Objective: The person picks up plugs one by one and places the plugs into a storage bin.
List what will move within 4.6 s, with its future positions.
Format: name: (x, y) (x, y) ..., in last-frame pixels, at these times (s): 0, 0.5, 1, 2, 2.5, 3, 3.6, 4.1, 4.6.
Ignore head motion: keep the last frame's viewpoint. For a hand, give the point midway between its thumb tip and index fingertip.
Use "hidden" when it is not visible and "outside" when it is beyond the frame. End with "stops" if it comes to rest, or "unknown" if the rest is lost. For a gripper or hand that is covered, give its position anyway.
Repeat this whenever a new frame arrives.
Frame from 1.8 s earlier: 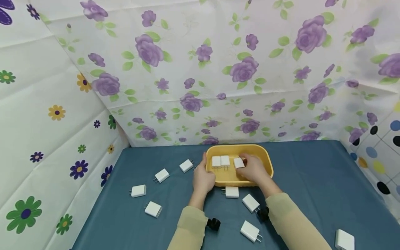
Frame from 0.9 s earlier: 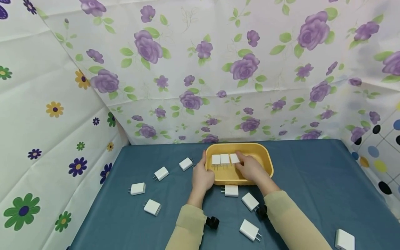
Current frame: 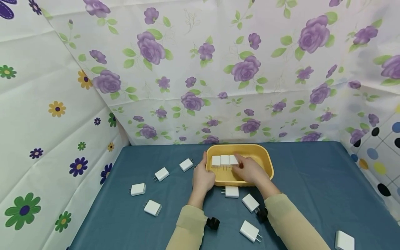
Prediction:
white plug: (345, 241) (345, 241) (345, 241) (345, 241) (344, 240) (338, 236) (336, 235) (335, 235) (330, 233)
right hand: (230, 158) (231, 158) (234, 152) (309, 202) (331, 232) (324, 231) (321, 231) (320, 231) (313, 229)

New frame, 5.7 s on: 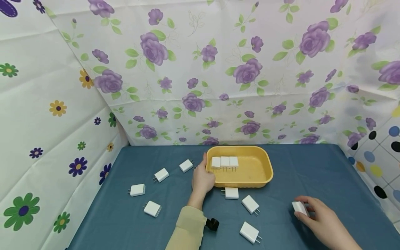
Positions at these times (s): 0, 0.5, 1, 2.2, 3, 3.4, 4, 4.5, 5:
white plug: (300, 209) (269, 184) (249, 167) (243, 161) stops
right hand: (287, 203) (260, 177) (243, 163) (238, 157) (238, 159) (238, 160) (238, 159) (240, 153) (246, 154)

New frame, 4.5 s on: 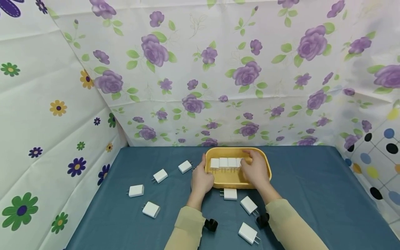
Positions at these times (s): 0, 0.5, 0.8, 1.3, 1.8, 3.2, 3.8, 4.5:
white plug: (249, 205) (249, 205) (249, 205) (249, 205) (249, 205) (250, 205) (252, 196) (258, 180)
right hand: (239, 154) (245, 155) (245, 176) (249, 187) (242, 196) (241, 203) (243, 190) (251, 173)

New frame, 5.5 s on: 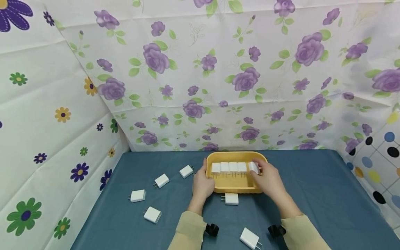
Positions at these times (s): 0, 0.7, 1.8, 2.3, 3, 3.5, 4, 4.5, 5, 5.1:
white plug: (232, 199) (232, 199) (232, 199) (232, 199) (232, 199) (232, 199) (230, 199) (234, 208) (238, 215) (238, 215)
right hand: (248, 164) (245, 163) (246, 162) (247, 161) (243, 161) (240, 182) (227, 205) (227, 203) (232, 213) (233, 213)

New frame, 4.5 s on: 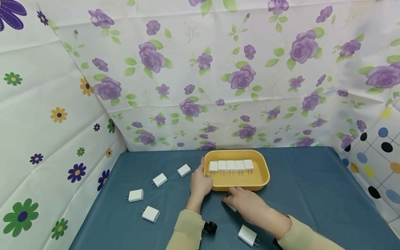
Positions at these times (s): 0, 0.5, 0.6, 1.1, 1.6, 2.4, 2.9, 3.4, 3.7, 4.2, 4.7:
white plug: (232, 206) (236, 213) (235, 213) (235, 213) (233, 210) (223, 174) (219, 175) (218, 177) (217, 178) stops
right hand: (225, 200) (230, 211) (231, 210) (230, 209) (224, 209) (217, 170) (214, 173) (212, 174) stops

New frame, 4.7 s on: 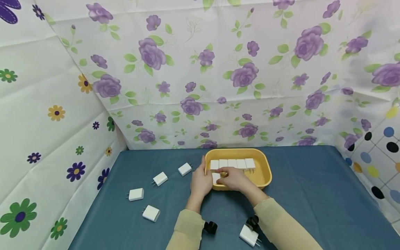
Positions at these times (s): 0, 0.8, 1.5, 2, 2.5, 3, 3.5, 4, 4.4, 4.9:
right hand: (213, 175) (213, 174) (214, 175) (213, 175) (214, 174) (215, 170) (217, 169) (235, 187) (241, 216) (238, 229)

